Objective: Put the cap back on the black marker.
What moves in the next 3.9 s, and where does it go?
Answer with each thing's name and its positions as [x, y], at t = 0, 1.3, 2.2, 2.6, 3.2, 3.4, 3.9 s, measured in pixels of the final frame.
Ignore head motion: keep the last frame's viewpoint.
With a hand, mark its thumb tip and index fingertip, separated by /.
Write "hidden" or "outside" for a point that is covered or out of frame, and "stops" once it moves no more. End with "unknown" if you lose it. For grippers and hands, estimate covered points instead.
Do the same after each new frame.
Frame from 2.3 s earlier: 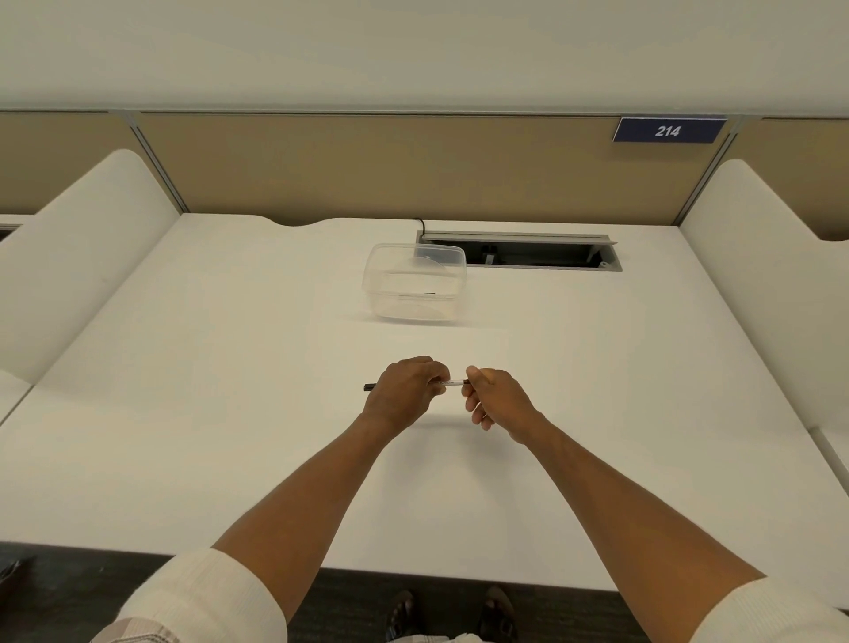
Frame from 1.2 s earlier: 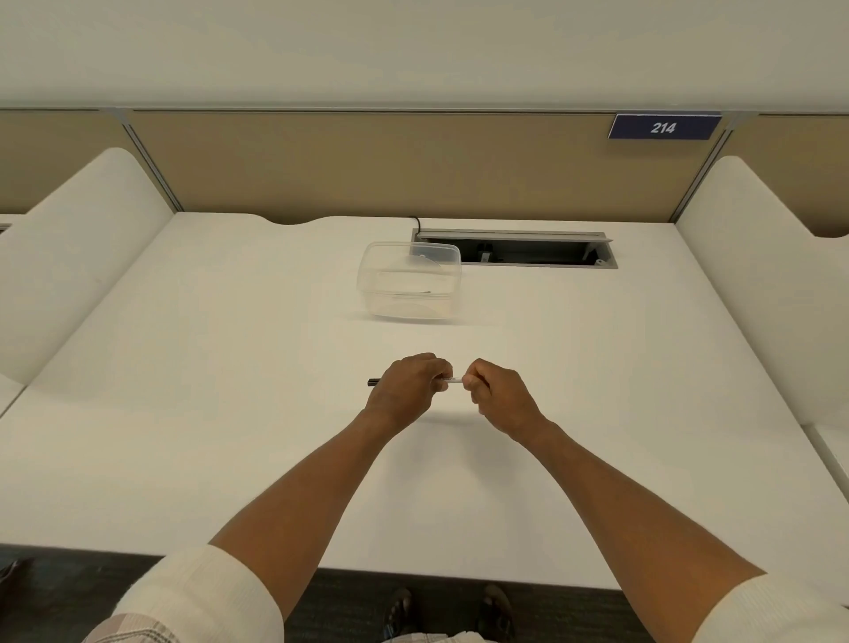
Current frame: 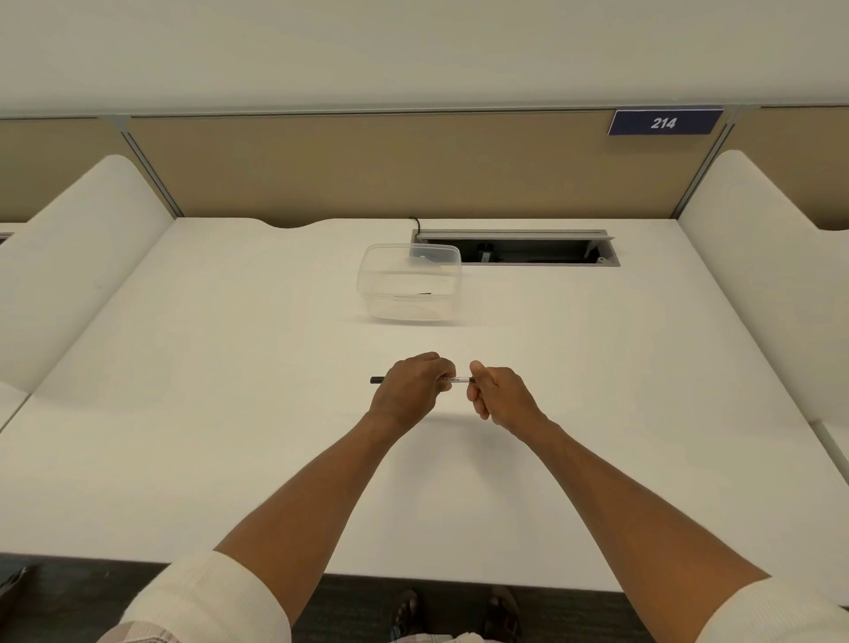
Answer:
white marker with black cap: [428, 379] [464, 368] [479, 371] [484, 374] [487, 373] [485, 380] [485, 381]
left hand: [442, 382]/[448, 380] [462, 382]/[460, 349] [473, 393]/[485, 370] [483, 390]/[489, 377] [490, 378]/[490, 378] stops
right hand: [475, 365]/[474, 397] [487, 385]/[483, 393] [493, 388]/[494, 395] [494, 386]/[492, 389] [500, 379]/[487, 377] [500, 379]/[483, 375] [497, 379]/[478, 373]

